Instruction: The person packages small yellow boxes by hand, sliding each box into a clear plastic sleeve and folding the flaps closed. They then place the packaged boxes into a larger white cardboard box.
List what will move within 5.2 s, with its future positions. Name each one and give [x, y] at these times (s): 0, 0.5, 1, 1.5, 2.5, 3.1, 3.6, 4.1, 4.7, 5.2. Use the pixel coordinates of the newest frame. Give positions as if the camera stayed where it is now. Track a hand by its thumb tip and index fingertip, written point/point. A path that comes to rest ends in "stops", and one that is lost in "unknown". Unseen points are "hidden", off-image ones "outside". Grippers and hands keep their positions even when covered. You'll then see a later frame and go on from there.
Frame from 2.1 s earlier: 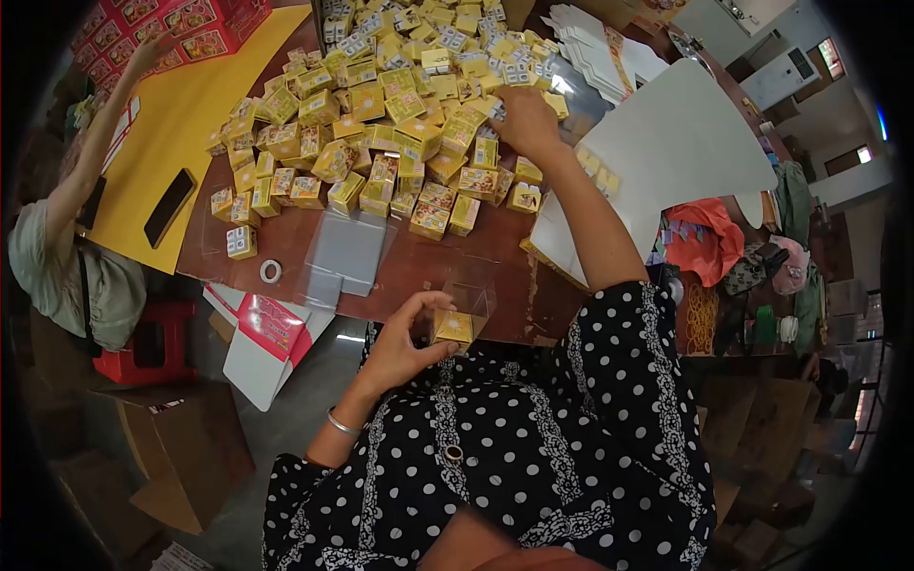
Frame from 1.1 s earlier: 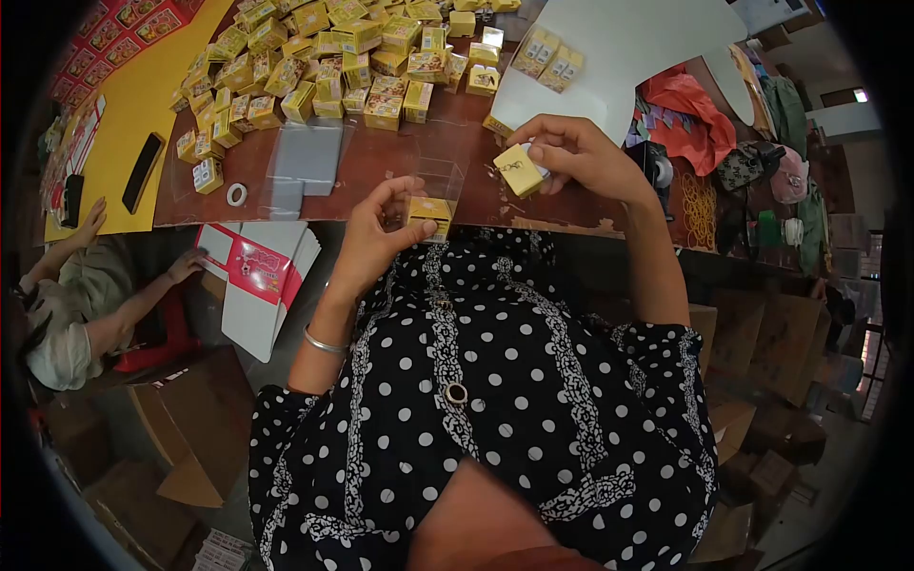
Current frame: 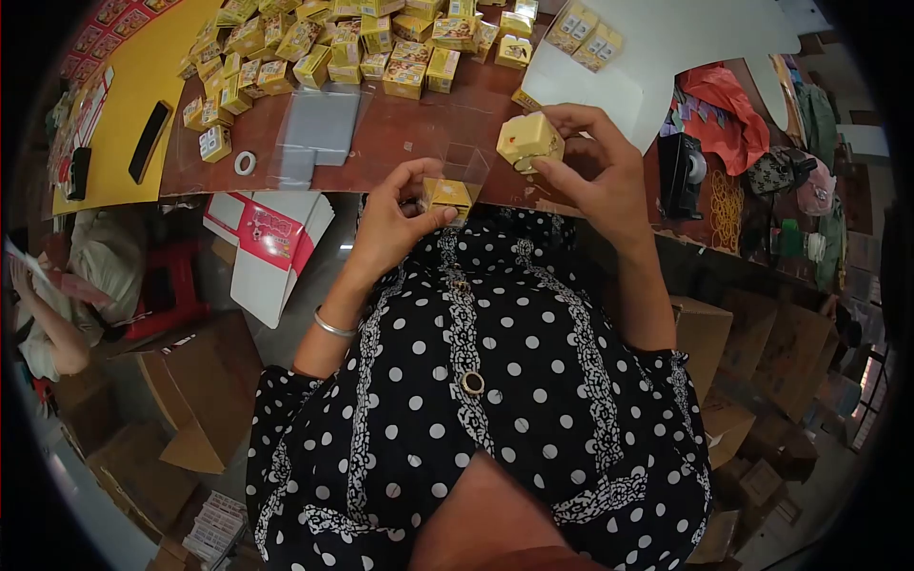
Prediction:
clear plastic sleeve with yellow box inside: [451, 188] [472, 193] [473, 242] [475, 254] [480, 256] [489, 233] [499, 235] [502, 240] [507, 206] [509, 160]
yellow keychain toy with white buttons: [528, 141] [476, 177] [472, 230] [475, 245] [480, 251] [491, 228] [502, 228] [505, 233] [511, 197] [510, 157]
left hand: [453, 212]/[440, 167] [475, 225]/[460, 162] [469, 244]/[463, 190] [466, 240]/[463, 226] [479, 228]/[481, 220] [478, 240]/[488, 213] [495, 238]/[501, 213] [499, 239]/[505, 214] [499, 216]/[506, 186] [508, 192]/[514, 174]
right hand: [536, 164]/[545, 118] [496, 173]/[497, 124] [492, 235]/[487, 194] [493, 247]/[504, 225] [495, 230]/[499, 229] [574, 220]/[577, 193] [698, 201]/[690, 205] [707, 223]/[699, 223] [714, 227]/[711, 223] [548, 181]/[535, 170]

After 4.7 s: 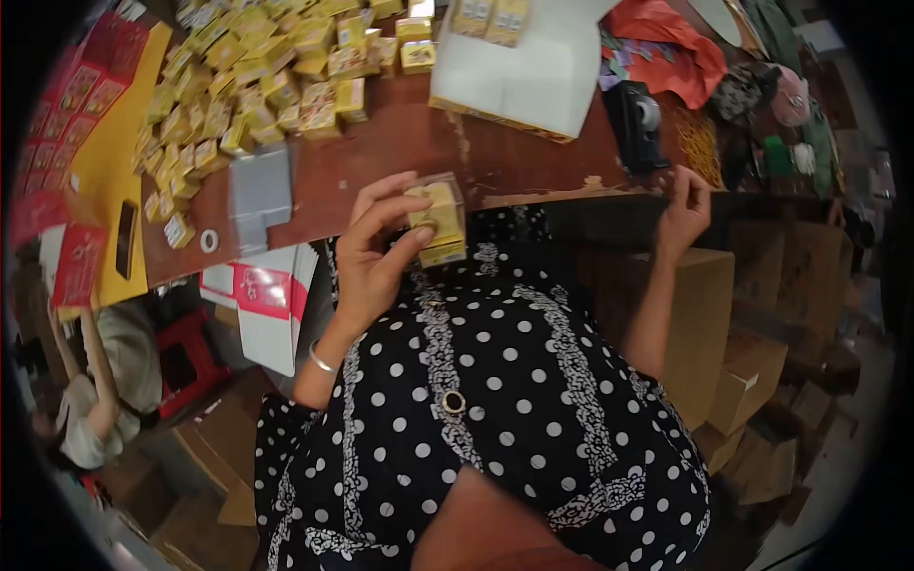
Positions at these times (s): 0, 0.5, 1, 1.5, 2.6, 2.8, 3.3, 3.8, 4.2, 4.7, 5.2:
clear plastic sleeve with yellow box inside: [438, 220] [418, 177] [428, 179] [429, 184] [538, 29] stops
yellow keychain toy with white buttons: [437, 211] [416, 175] [426, 172] [437, 180] [542, 21] stops
clear plastic sleeve: hidden hidden hidden hidden hidden hidden [234, 206] [292, 179] [352, 202] [390, 215] [373, 192]
left hand: [428, 234]/[425, 203] [426, 210]/[422, 192] [426, 212]/[419, 189] [431, 216]/[438, 203] [385, 206]/[392, 187] [278, 190]/[266, 174] [237, 200]/[214, 196] [249, 217]/[233, 204] [319, 223]/[306, 199] [398, 249]/[365, 204] [355, 226]/[355, 195]
right hand: [682, 171]/[678, 167] [456, 189]/[442, 181] [453, 178]/[463, 140] [487, 150]/[468, 121] [542, 35]/[544, 10] [549, 34]/[548, 6] [516, 74]/[513, 45] [337, 171]/[309, 113] [397, 196]/[373, 163] [420, 237]/[382, 205] [421, 56]/[411, 39]

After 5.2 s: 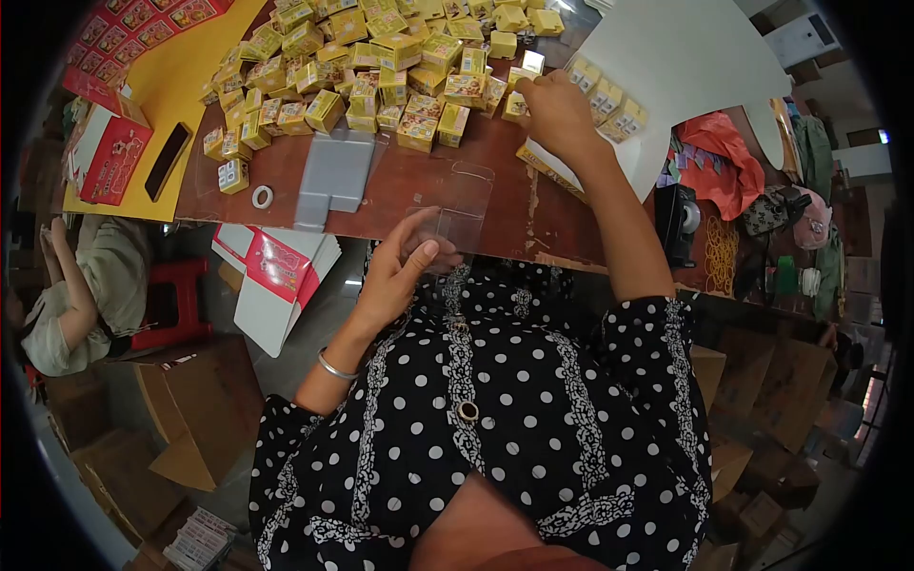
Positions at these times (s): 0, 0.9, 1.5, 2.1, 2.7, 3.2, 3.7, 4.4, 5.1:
clear plastic sleeve: [457, 217] [414, 214] [411, 210] [396, 213] [413, 220] [437, 227] [442, 235] [435, 230] [446, 246]
yellow keychain toy with white buttons: [517, 107] [502, 176] [511, 186] stops
small yellow printed box: [464, 89] [464, 89] [464, 89] [470, 167] [460, 198] [450, 171] [453, 199] [450, 195] [458, 209]
left hand: [434, 241]/[435, 212] [402, 227]/[396, 195] [400, 231]/[390, 197] [346, 221]/[385, 184] [387, 216]/[405, 201] [423, 242]/[414, 196] [434, 249]/[423, 203] [441, 240]/[421, 191] [421, 222]/[454, 203]
right hand: [527, 110]/[524, 91] [512, 184]/[503, 150] [480, 102]/[491, 72] [500, 157]/[481, 146] [454, 215]/[464, 175] [462, 198]/[459, 150] [470, 213]/[442, 177] [472, 200]/[453, 170] [493, 204]/[480, 194]

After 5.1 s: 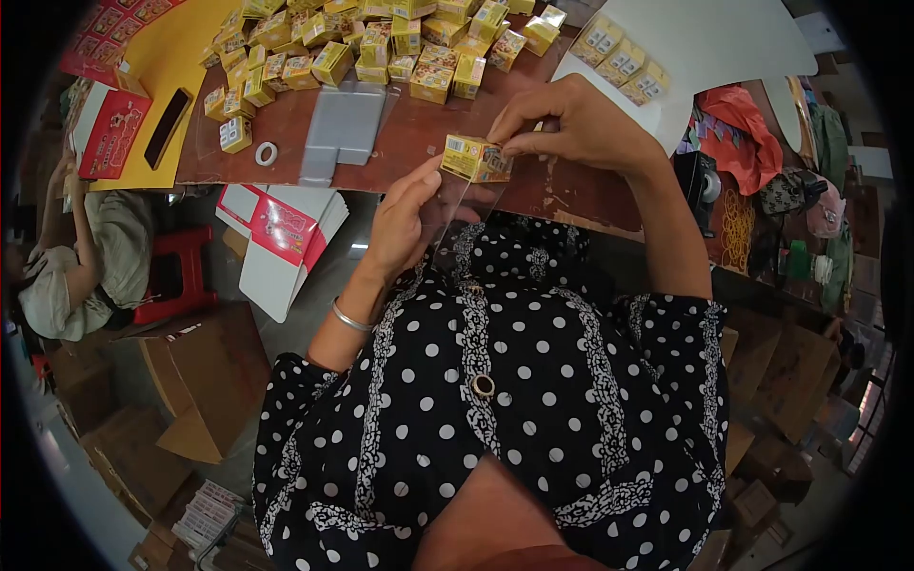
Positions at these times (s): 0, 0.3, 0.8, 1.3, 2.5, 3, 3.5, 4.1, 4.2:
clear plastic sleeve: [463, 197] [458, 195] [464, 197] [450, 183] [471, 220] [461, 248] [464, 247] stops
small yellow printed box: [476, 158] [470, 154] [474, 155] [454, 148] [470, 196] [461, 229] [463, 228] [472, 224] [471, 226]
left hand: [436, 171]/[471, 153] [428, 166]/[466, 149] [430, 157]/[472, 150] [421, 156]/[442, 125] [452, 202]/[447, 169] [447, 232]/[447, 218] [453, 212]/[453, 206] [469, 247]/[463, 198] [468, 248]/[460, 196]
right hand: [515, 153]/[501, 141] [501, 148]/[510, 141] [511, 160]/[513, 138] [507, 134]/[483, 114] [486, 194]/[499, 184] [467, 222]/[471, 209] [467, 207]/[479, 206] [470, 222]/[481, 210] [471, 215]/[482, 204]

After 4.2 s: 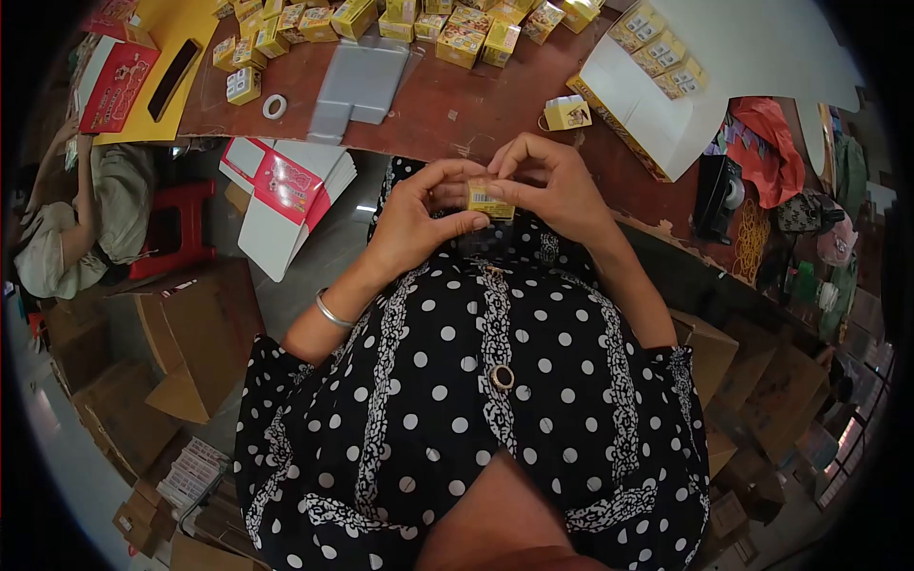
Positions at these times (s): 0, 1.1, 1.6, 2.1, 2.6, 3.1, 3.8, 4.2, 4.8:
clear plastic sleeve: [487, 218] [492, 221] [492, 171] [532, 183] [554, 193] [568, 189] [559, 111] [553, 68] [575, 103]
small yellow printed box: [490, 200] [494, 205] [491, 148] [531, 160] [556, 168] [570, 164] [553, 77] [557, 56] [576, 97]
left hand: [484, 223]/[481, 167] [481, 208]/[489, 190] [464, 157]/[462, 136] [510, 167]/[507, 146] [534, 171]/[535, 153] [552, 166]/[553, 148] [534, 75]/[534, 53] [539, 81]/[539, 52] [561, 138]/[580, 119]
right hand: [492, 188]/[505, 178] [511, 200]/[508, 196] [744, 192]/[740, 185] [731, 228]/[723, 232] [738, 245]/[731, 238] [725, 247]/[719, 243] [671, 170]/[666, 154] [606, 109]/[594, 93] [595, 124]/[614, 92]

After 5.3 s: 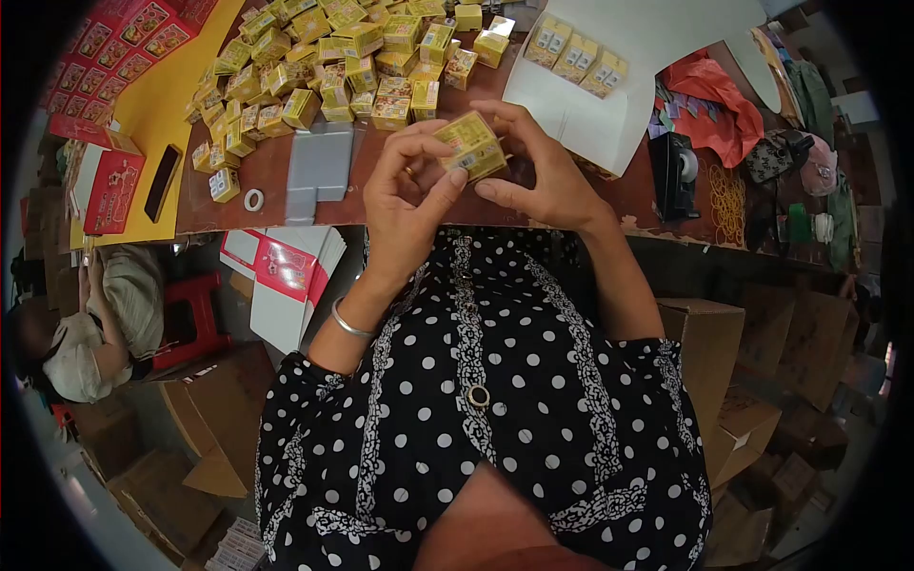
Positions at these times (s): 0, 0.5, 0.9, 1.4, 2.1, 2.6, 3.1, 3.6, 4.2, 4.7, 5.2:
clear plastic sleeve: [466, 151] [429, 231] [379, 194] [397, 190] [446, 221] [467, 213] [469, 254] [468, 277] [471, 282] [479, 278] [474, 249]
yellow keychain toy with white buttons: [501, 146] [501, 146] [494, 151] [507, 153] [522, 157] [474, 199] [470, 242] [469, 271] [473, 277] [481, 275] [471, 242]
small yellow printed box: [470, 146] [419, 242] [379, 210] [397, 204] [437, 238] [455, 245] [471, 279] [469, 298] [472, 304] [475, 300] [474, 271]
left hand: [463, 176]/[453, 141] [420, 261]/[423, 200] [383, 222]/[370, 178] [402, 220]/[385, 174] [430, 254]/[434, 196] [449, 256]/[452, 185] [465, 267]/[461, 212] [462, 271]/[453, 249] [467, 259]/[468, 246] [468, 290]/[477, 257] [463, 258]/[466, 231]
right hand: [483, 186]/[474, 133] [497, 182]/[497, 134] [490, 168]/[492, 130] [514, 178]/[507, 128] [538, 197]/[518, 118] [521, 213]/[467, 148] [480, 251]/[478, 205] [480, 270]/[491, 253] [484, 255]/[490, 248] [495, 280]/[499, 262] [723, 195]/[720, 192]

